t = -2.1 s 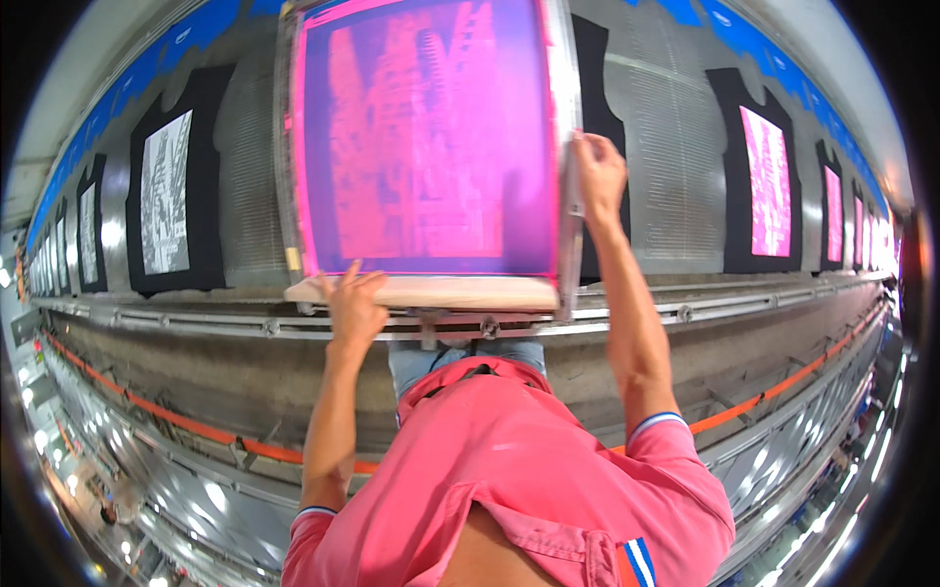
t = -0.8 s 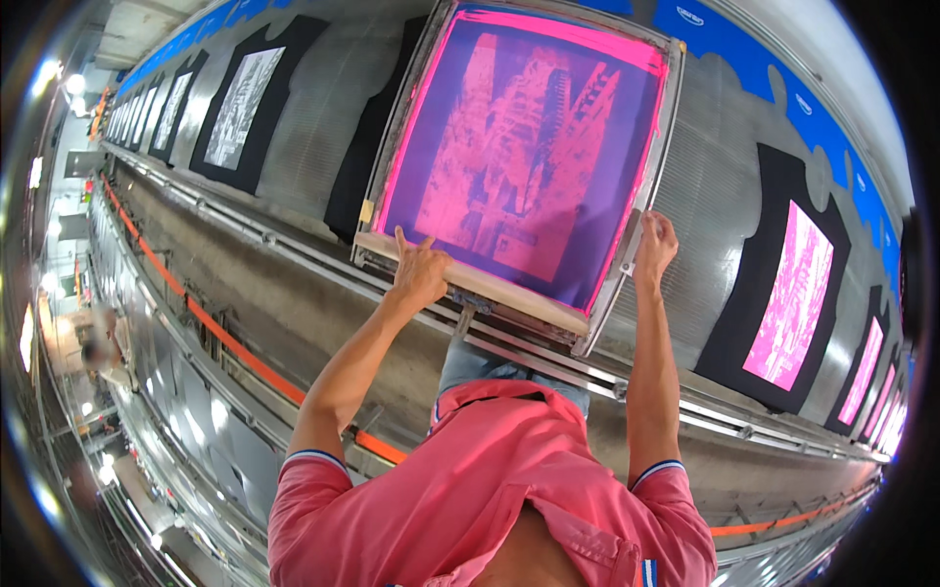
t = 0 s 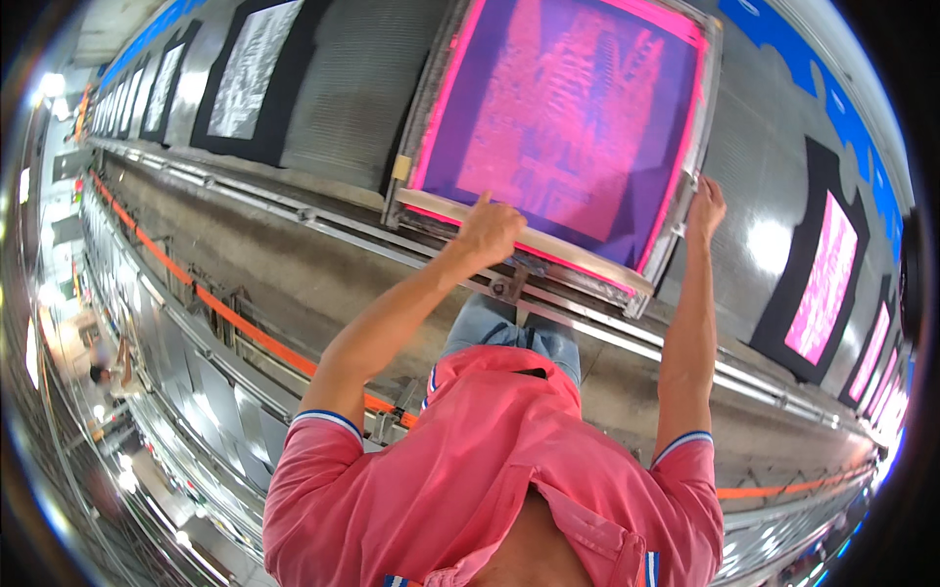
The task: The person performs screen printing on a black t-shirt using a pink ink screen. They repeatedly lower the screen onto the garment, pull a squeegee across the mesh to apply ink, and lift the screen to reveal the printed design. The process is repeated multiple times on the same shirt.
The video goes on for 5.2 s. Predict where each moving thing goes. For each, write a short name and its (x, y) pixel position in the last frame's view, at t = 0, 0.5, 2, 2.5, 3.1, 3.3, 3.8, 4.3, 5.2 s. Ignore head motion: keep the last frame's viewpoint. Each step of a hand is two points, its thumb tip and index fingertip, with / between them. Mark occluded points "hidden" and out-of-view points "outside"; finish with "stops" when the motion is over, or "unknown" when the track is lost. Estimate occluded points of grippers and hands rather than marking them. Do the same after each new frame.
wooden squeegee: (524, 239) (535, 219) (611, 11) (567, 115) (524, 254) (521, 262) (578, 121) (609, 7) (555, 166)
left hand: (505, 234)/(513, 231) (505, 210)/(506, 204) outside (478, 94)/(492, 84) (433, 228)/(450, 208) (424, 236)/(439, 215) (482, 91)/(483, 91) outside (450, 135)/(472, 122)
right hand: (704, 179)/(702, 176) (700, 179)/(696, 177) (690, 51)/(692, 38) (669, 159)/(665, 146) (611, 291)/(606, 273) (596, 298)/(596, 277) (669, 167)/(659, 157) (697, 44)/(691, 44) (650, 208)/(641, 191)

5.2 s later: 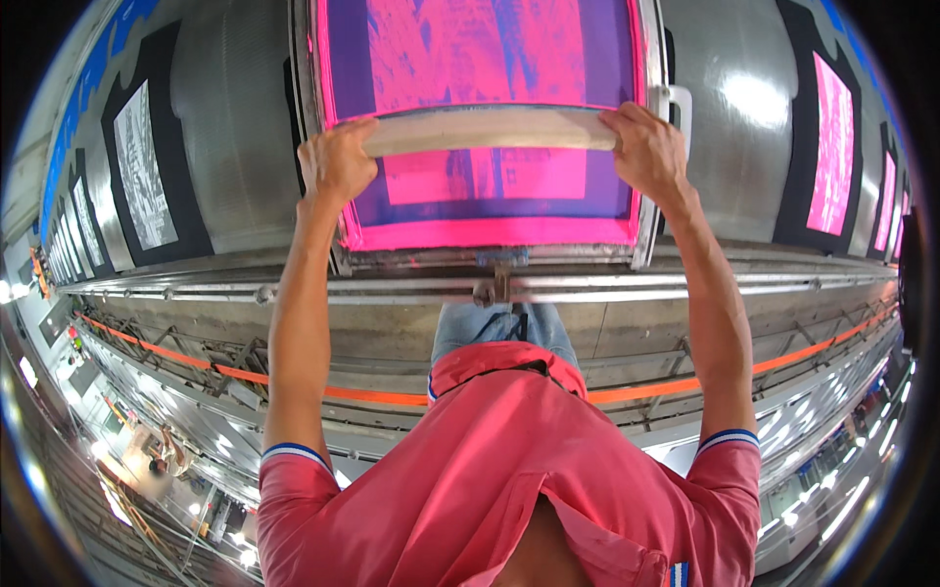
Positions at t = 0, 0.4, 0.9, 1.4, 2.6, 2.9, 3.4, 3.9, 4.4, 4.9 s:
metal-framed pink printing screen: (482, 73) (482, 73) (481, 53) (483, 55) (266, 75) (229, 97) (194, 126) (184, 138) (180, 141) (190, 144)
wooden squeegee: (489, 129) (487, 230) (494, 222) (491, 233) (285, 234) (245, 245) (210, 250) (193, 250) (185, 251) (184, 251)
left hand: (354, 148)/(372, 119) (369, 244)/(377, 215) (448, 236)/(441, 214) (456, 246)/(462, 222) (250, 248)/(252, 233) (216, 258)/(219, 245) (186, 258)/(184, 247) (176, 256)/(177, 244) stops
right hand: (623, 135)/(605, 117) (586, 242)/(584, 224) (647, 92)/(665, 78) (667, 84)/(664, 85) (341, 53)/(384, 58) (266, 85)/(302, 74) (217, 135)/(236, 125) (209, 135)/(220, 129) (205, 139)/(214, 134) (222, 125)/(232, 118)

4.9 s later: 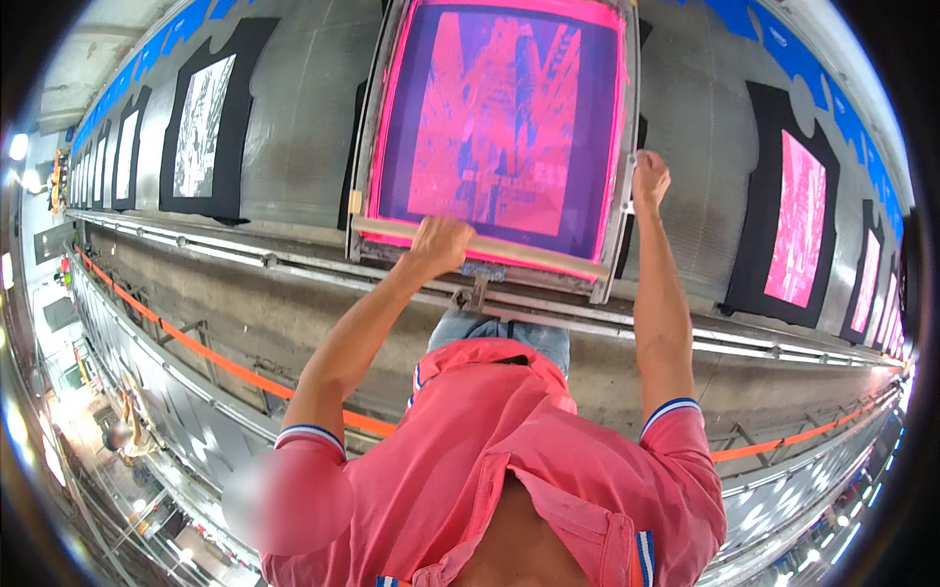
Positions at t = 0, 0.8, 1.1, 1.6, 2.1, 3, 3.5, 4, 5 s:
wooden squeegee: (482, 247) (480, 193) (495, 54) (510, 2) (499, 88) (477, 269) (504, 100) (512, 5) (478, 258)
left hand: (455, 245)/(461, 237) (442, 188)/(445, 183) (482, 46)/(487, 45) (429, 2)/outside (410, 88)/(426, 75) (391, 256)/(404, 238) (414, 97)/(422, 97) (424, 1)/outside (385, 247)/(402, 226)
right hand: (641, 151)/(639, 150) (642, 140)/(646, 141) (598, 75)/(597, 63) (600, 18)/(596, 10) (599, 108)/(591, 96) (565, 286)/(558, 264) (607, 117)/(593, 112) (607, 17)/(594, 10) (570, 269)/(562, 256)

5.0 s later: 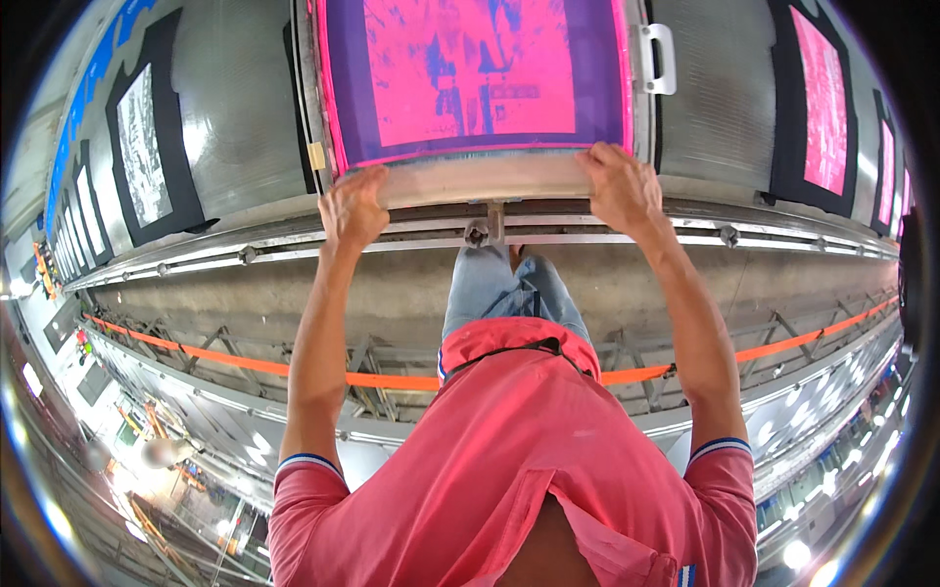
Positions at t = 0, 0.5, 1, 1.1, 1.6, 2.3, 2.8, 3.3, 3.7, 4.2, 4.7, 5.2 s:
metal-framed pink printing screen: (473, 44) (473, 44) (467, 25) (470, 25) (466, 21) (393, 5) (234, 59) (201, 110) (202, 106) (201, 111) (189, 116) (171, 116)
wooden squeegee: (485, 179) (479, 158) (485, 177) (485, 173) (483, 174) (405, 181) (242, 194) (199, 220) (193, 221) (189, 220) (191, 216) (183, 228)
left hand: (369, 193)/(383, 163) (442, 175)/(425, 159) (460, 184)/(465, 174) (460, 183)/(465, 173) (454, 185)/(463, 168) (381, 196)/(387, 175) (230, 206)/(235, 197) (189, 232)/(193, 219) (177, 227)/(182, 218) (178, 224)/(180, 215) (185, 221)/(185, 213) (173, 230)/(171, 219)
right hand: (599, 172)/(587, 157) (635, 69)/(652, 47) (651, 40)/(641, 29) (651, 41)/(642, 32) (647, 34)/(646, 31) outside outside (226, 95)/(232, 90) (221, 100)/(235, 93) (224, 100)/(237, 92) (214, 108)/(219, 104) (198, 121)/(206, 112)

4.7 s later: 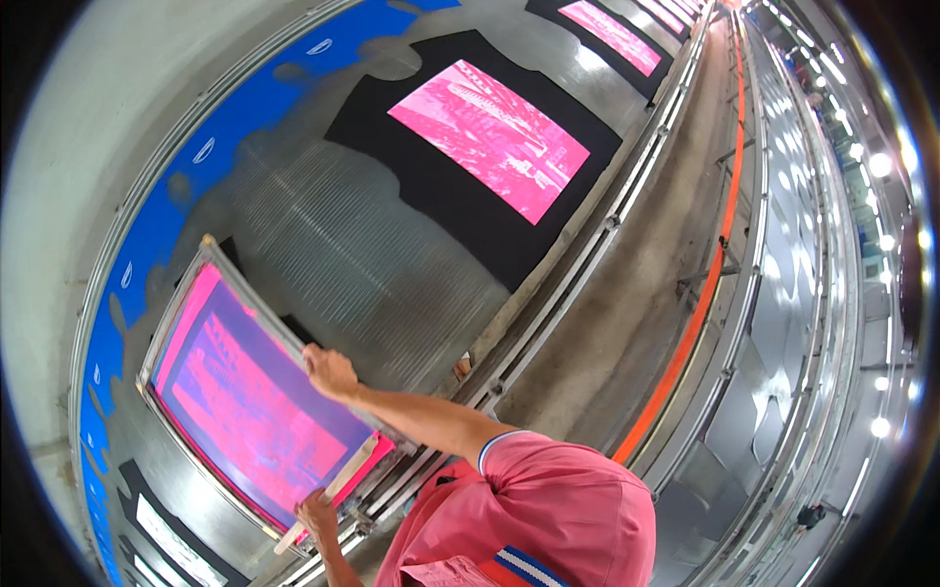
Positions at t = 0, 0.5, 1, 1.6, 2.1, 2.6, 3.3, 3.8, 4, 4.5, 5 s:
metal-framed pink printing screen: (257, 404) (235, 413) (238, 421) (240, 420) (254, 408) (262, 390) (273, 383) (280, 402) stops
wooden squeegee: (332, 490) (330, 508) (329, 522) (331, 526) (333, 502) (332, 477) (320, 459) (203, 371) (181, 337) (189, 351) (264, 433)
left hand: (329, 498)/(323, 492) (318, 516)/(309, 506) (323, 525)/(312, 515) (329, 532)/(317, 516) (331, 509)/(324, 502) (316, 492)/(315, 490) (310, 483)/(308, 472) (196, 376)/(199, 367) (170, 366)/(168, 355) (170, 398)/(172, 385) (241, 476)/(238, 460)
right hand: (309, 358)/(308, 355) (297, 379)/(296, 371) (300, 393)/(299, 380) (304, 391)/(302, 379) (306, 373)/(303, 362) (320, 346)/(318, 339) (326, 335)/(322, 323) (235, 319)/(227, 306) (212, 287)/(209, 278) (218, 297)/(212, 295) (298, 384)/(289, 384)

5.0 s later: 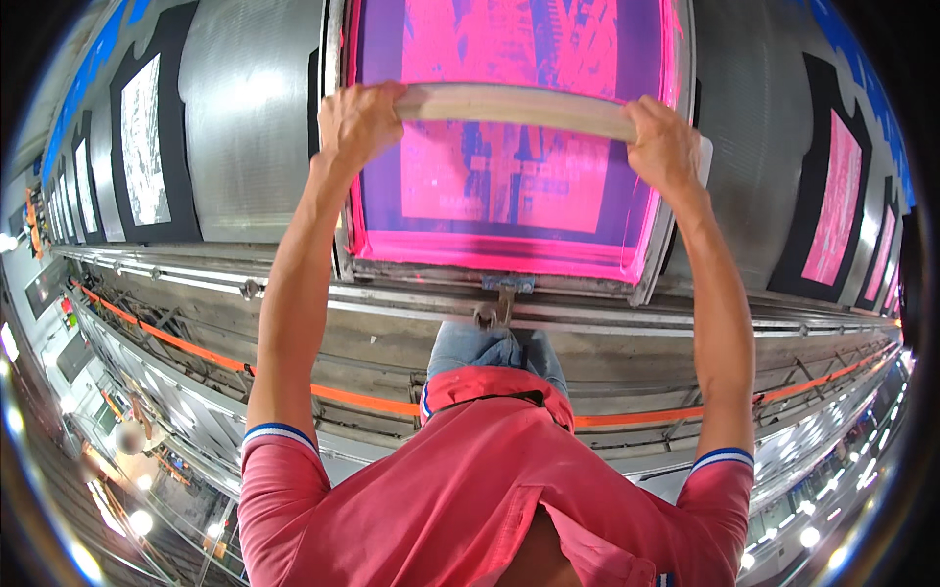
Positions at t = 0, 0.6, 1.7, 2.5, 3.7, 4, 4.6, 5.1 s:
metal-framed pink printing screen: (507, 110) (507, 110) (507, 110) (507, 110) (509, 81) stops
wooden squeegee: (514, 106) (499, 262) outside (512, 89) (496, 263) stops
left hand: (383, 110)/(402, 89) (392, 256)/(406, 232) outside (375, 95)/(397, 75) (482, 272)/(490, 247) (477, 268)/(488, 246) stops
right hand: (641, 130)/(631, 115) (602, 277)/(595, 258) outside (643, 115)/(619, 89) (691, 132)/(686, 128) (692, 131)/(686, 129) (693, 128)/(688, 125) (705, 120)/(699, 129)

